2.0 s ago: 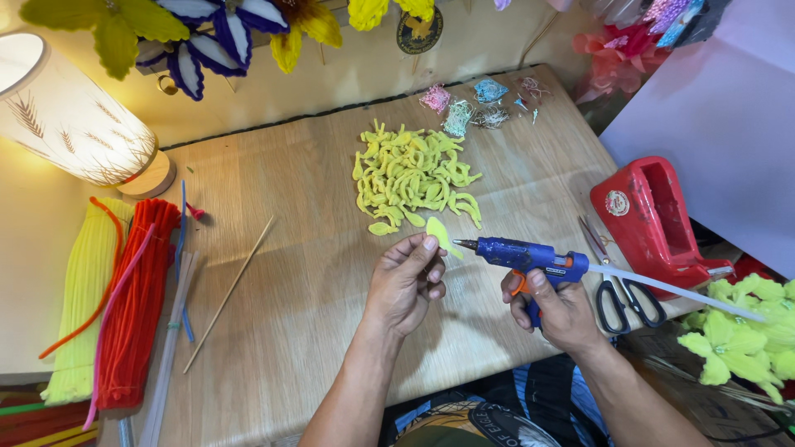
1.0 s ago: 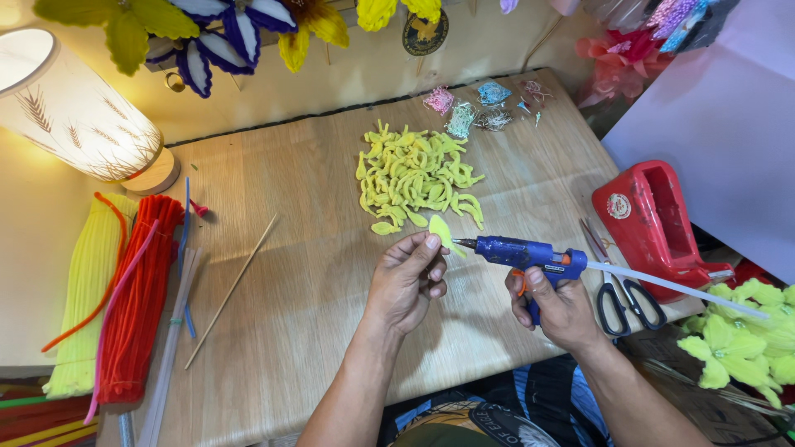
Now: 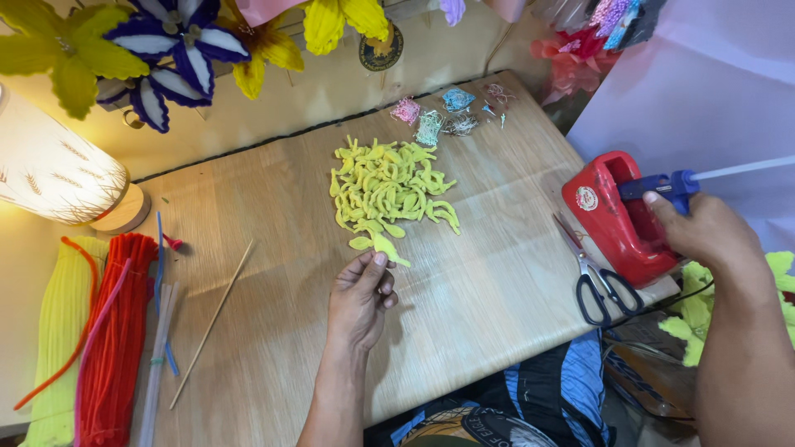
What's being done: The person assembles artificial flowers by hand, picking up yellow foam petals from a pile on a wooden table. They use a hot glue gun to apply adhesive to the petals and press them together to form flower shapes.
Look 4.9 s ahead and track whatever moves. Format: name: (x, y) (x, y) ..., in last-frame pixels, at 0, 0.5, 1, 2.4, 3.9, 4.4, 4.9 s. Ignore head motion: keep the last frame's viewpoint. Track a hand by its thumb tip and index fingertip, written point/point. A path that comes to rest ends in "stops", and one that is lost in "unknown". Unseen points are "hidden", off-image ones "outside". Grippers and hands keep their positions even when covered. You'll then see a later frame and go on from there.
yellow petal: (385, 247) (369, 260) (384, 257) (401, 240) (398, 232) stops
yellow petal: (448, 216) (448, 216) (440, 213) (423, 273) (421, 287) (433, 269) (428, 277)
left hand: (383, 258)/(384, 255) (366, 267)/(367, 267) (381, 262)/(383, 264) (403, 254)/(402, 250) (398, 243)/(397, 242) stops
right hand: (648, 193)/(677, 209) (632, 214)/(698, 198) (441, 219)/(440, 213) (425, 279)/(424, 285) (442, 296)/(430, 278) (430, 280)/(431, 283) (433, 282)/(429, 284)

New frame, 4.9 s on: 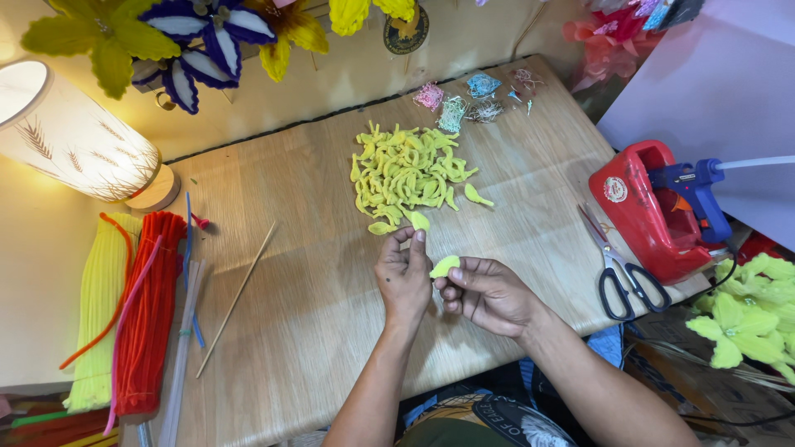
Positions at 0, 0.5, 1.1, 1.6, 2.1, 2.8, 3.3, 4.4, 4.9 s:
yellow petal: (420, 222) (433, 237) stops
yellow petal: (445, 266) (464, 234) (456, 234) (454, 233) (456, 232) (453, 230) stops
left hand: (418, 234)/(418, 231) (428, 242)/(431, 244) stops
right hand: (449, 272)/(446, 273) (468, 235)/(468, 237) (458, 235)/(459, 239) (456, 236)/(456, 235) (457, 235)/(457, 232) (453, 233)/(453, 231) stops

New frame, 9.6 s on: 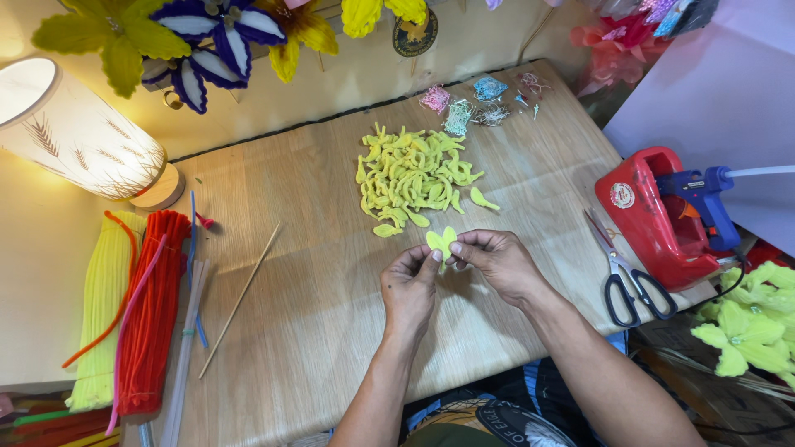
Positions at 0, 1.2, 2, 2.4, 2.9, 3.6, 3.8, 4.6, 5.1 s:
blue hot glue gun: (698, 190) (698, 190) (698, 190) (698, 190) (698, 190) (698, 190) (698, 190) (755, 181) (562, 256)
yellow petal: (434, 242) (432, 244) (348, 228) (314, 214) stops
yellow petal: (448, 238) (446, 241) (360, 227) (323, 213) stops
yellow petal: (386, 231) (386, 231) (386, 231) (386, 231) (388, 228) (451, 259) (458, 261) (427, 245) (451, 228)
left hand: (440, 252)/(438, 247) (437, 253)/(436, 250) (351, 237)/(351, 242) (312, 218)/(318, 224) (374, 234)/(375, 229) (451, 263)/(455, 257) (470, 270)/(472, 267) (427, 253)/(429, 251) (448, 238)/(452, 236)
right hand: (450, 247)/(448, 246) (448, 250)/(447, 248) (484, 255)/(482, 261) (495, 256)/(496, 266) (492, 266)/(488, 264) (457, 273)/(446, 283) (464, 277)/(463, 294) (745, 204)/(771, 207) (566, 271)/(537, 272)

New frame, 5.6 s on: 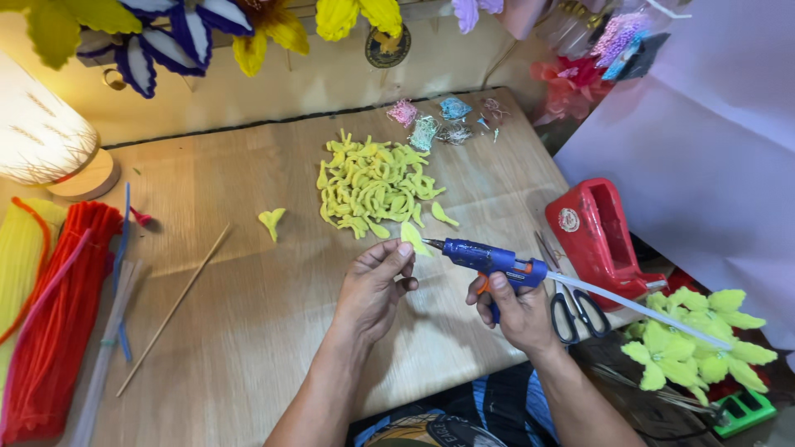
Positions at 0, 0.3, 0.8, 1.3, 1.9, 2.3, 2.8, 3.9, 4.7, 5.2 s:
blue hot glue gun: (493, 262) (489, 260) (485, 260) (482, 261) (478, 268) (667, 228) (628, 214) (625, 225) stops
yellow petal: (412, 237) (410, 236) (406, 233) (405, 231) (400, 229) (384, 231) (382, 234) (380, 234) (389, 234) (389, 231)
yellow petal: (441, 214) (441, 214) (441, 214) (441, 214) (441, 214) (441, 214) (441, 214) (434, 204) (409, 228) (407, 226)
left hand: (409, 246)/(414, 244) (406, 244)/(410, 244) (403, 242)/(409, 242) (401, 242)/(400, 243) (394, 239)/(393, 238) (380, 241)/(379, 243) (378, 244)/(378, 245) (380, 242)/(381, 242) (388, 240)/(389, 240) (390, 238)/(390, 238)
right hand: (497, 269)/(474, 286) (491, 269)/(472, 287) (487, 269)/(472, 289) (485, 272)/(472, 287) (480, 277)/(477, 305) (655, 229)/(658, 252) (611, 213)/(646, 240) (436, 214)/(437, 214) (413, 232)/(414, 231) (411, 230)/(411, 229)

